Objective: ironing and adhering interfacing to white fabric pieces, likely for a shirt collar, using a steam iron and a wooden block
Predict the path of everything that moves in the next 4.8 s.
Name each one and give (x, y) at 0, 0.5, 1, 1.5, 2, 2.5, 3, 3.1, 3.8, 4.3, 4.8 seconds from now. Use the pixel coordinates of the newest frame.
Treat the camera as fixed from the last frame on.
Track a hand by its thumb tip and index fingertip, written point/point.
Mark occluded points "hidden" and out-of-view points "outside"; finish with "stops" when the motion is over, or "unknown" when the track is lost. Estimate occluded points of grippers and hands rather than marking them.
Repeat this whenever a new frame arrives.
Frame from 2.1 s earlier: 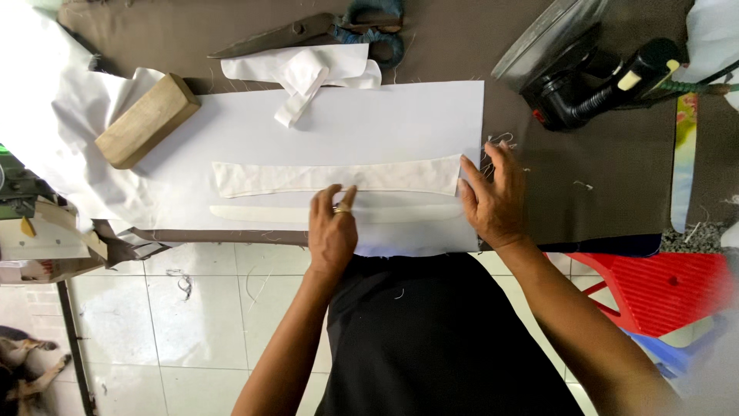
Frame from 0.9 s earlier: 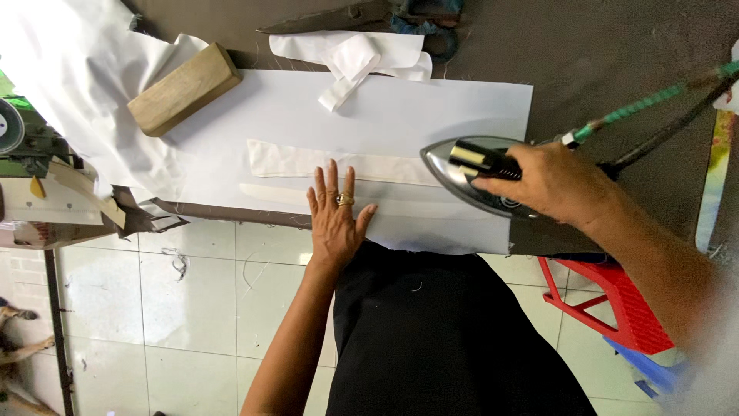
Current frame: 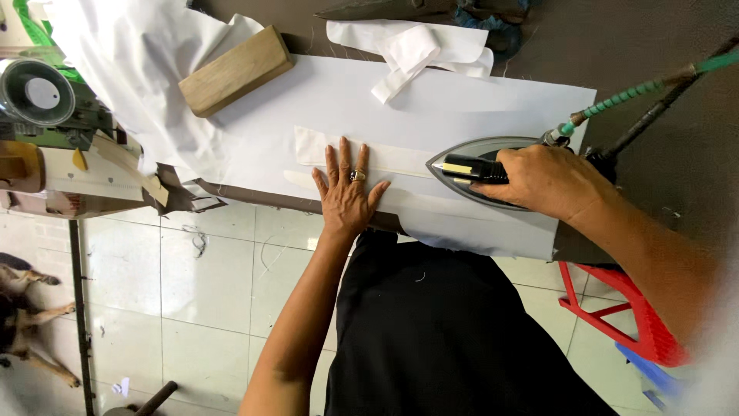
steam iron with black handle: (501, 174) (468, 171) (449, 169) (452, 168) (539, 174) (543, 174) (543, 174) (543, 175) (540, 166) (531, 167) (470, 166)
left hand: (388, 184)/(366, 146) (358, 178)/(330, 142) (332, 167)/(302, 135) (326, 165)/(301, 134) (326, 166)/(300, 134) (325, 165)/(299, 135) (325, 165)/(299, 134) (325, 166)/(299, 135) (326, 165)/(301, 135) (326, 165)/(301, 135) (332, 171)/(306, 136)
right hand: (480, 189)/(508, 173) (444, 185)/(474, 168) (426, 177)/(455, 165) (411, 174)/(446, 168) (524, 192)/(549, 177) (529, 192)/(564, 181) (527, 192)/(563, 182) (527, 193)/(564, 182) (522, 177)/(550, 168) (504, 185)/(532, 171) (433, 182)/(465, 168)

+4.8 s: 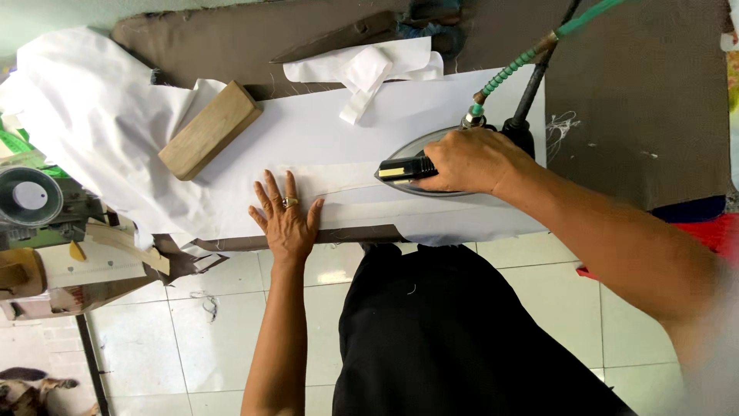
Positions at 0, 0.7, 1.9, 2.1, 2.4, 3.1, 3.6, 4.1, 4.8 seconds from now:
steam iron with black handle: (448, 162) (411, 163) (531, 131) (532, 141) (498, 158) (417, 168) (364, 175) (324, 182) (283, 182)
left hand: (321, 200)/(289, 174) (307, 196)/(280, 174) (308, 196)/(281, 173) (308, 195)/(281, 173) (308, 196)/(280, 174) (309, 197)/(280, 175) (307, 199)/(273, 177) (270, 204)/(244, 184) (243, 201)/(220, 183)
right hand: (418, 185)/(444, 165) (372, 188)/(403, 170) (519, 126)/(555, 121) (512, 147)/(544, 135) (474, 181)/(498, 161) (383, 192)/(413, 173) (331, 197)/(357, 177) (283, 204)/(319, 180) (243, 199)/(280, 179)

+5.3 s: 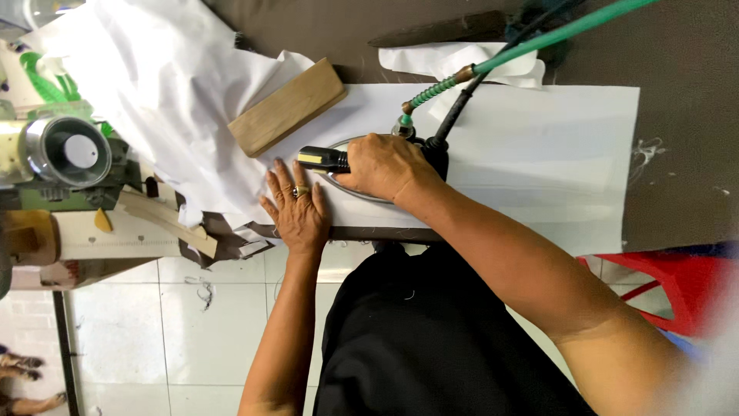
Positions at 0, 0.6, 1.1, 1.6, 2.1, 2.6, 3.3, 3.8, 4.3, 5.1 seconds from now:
steam iron with black handle: (376, 169) (373, 168) (372, 172) (376, 170) (379, 167) (377, 172) (372, 173) (374, 174) (379, 174) (437, 191)
left hand: (318, 187)/(295, 161) (317, 188)/(296, 163) (316, 189)/(296, 163) (318, 190)/(297, 163) (318, 190)/(297, 164) (317, 190)/(295, 164) (316, 189)/(295, 164) (316, 189)/(295, 164) (317, 191)/(296, 166) (338, 194)/(306, 178)
right hand: (327, 181)/(364, 164) (330, 181)/(365, 165) (331, 179)/(363, 164) (328, 182)/(359, 168) (335, 179)/(364, 170) (337, 180)/(366, 170) (331, 180)/(364, 167) (331, 181)/(365, 165) (331, 183)/(363, 166) (394, 192)/(432, 175)

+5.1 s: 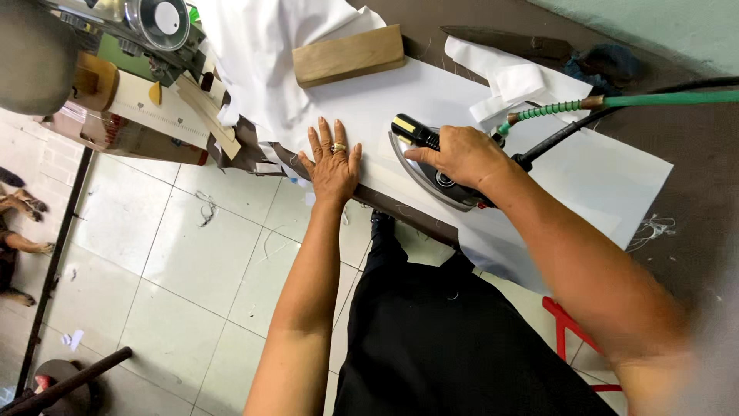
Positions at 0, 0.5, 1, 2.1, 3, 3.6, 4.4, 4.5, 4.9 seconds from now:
steam iron with black handle: (443, 166) (417, 152) (399, 139) stops
right hand: (405, 148)/(445, 154) (372, 129)/(413, 135) (349, 112)/(394, 122) stops

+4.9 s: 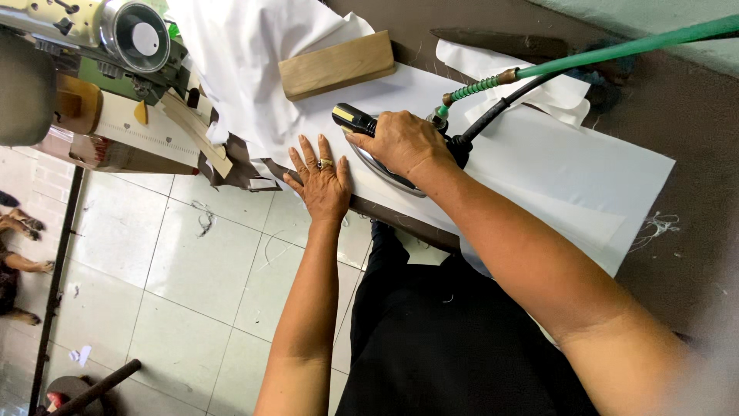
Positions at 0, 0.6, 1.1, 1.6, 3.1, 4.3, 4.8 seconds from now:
steam iron with black handle: (397, 153) (397, 152) (396, 138) (421, 160) (605, 228) (640, 231) (627, 214)
right hand: (346, 133)/(388, 136) (346, 133)/(388, 137) (342, 118)/(385, 123) (376, 129)/(411, 142) (598, 192)/(619, 219) (597, 234)/(632, 228) (585, 225)/(620, 213)

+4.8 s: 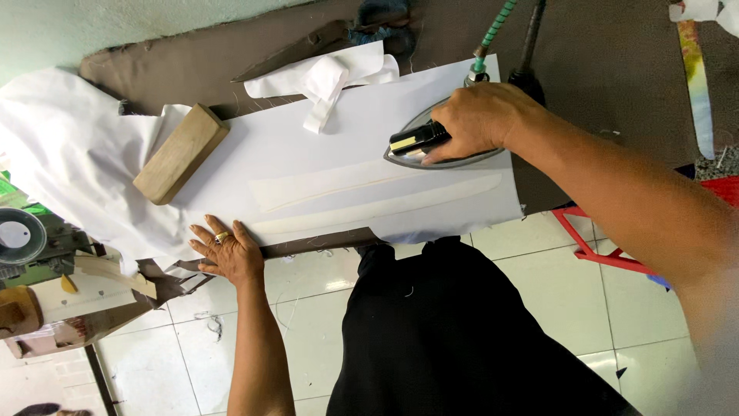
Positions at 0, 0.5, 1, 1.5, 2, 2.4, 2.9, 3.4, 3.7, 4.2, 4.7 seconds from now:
steam iron with black handle: (455, 132) (469, 147) (459, 154) (392, 166) (301, 188) (251, 188) (234, 184) (239, 195) (245, 207) (318, 186) (431, 168)
left hand: (234, 223)/(206, 217) (236, 223)/(207, 217) (235, 224)/(207, 218) (235, 225)/(208, 218) (242, 214)/(216, 201) (228, 216)/(203, 198) (218, 219)/(195, 201) stops
right hand: (427, 163)/(454, 133) (449, 164)/(470, 149) (441, 166)/(461, 157) (364, 178)/(387, 169) (286, 189)/(302, 193) (238, 185)/(251, 191) (217, 185)/(230, 186) (223, 197)/(236, 198) (227, 206)/(242, 208) (300, 181)/(322, 180) (417, 149)/(445, 153)

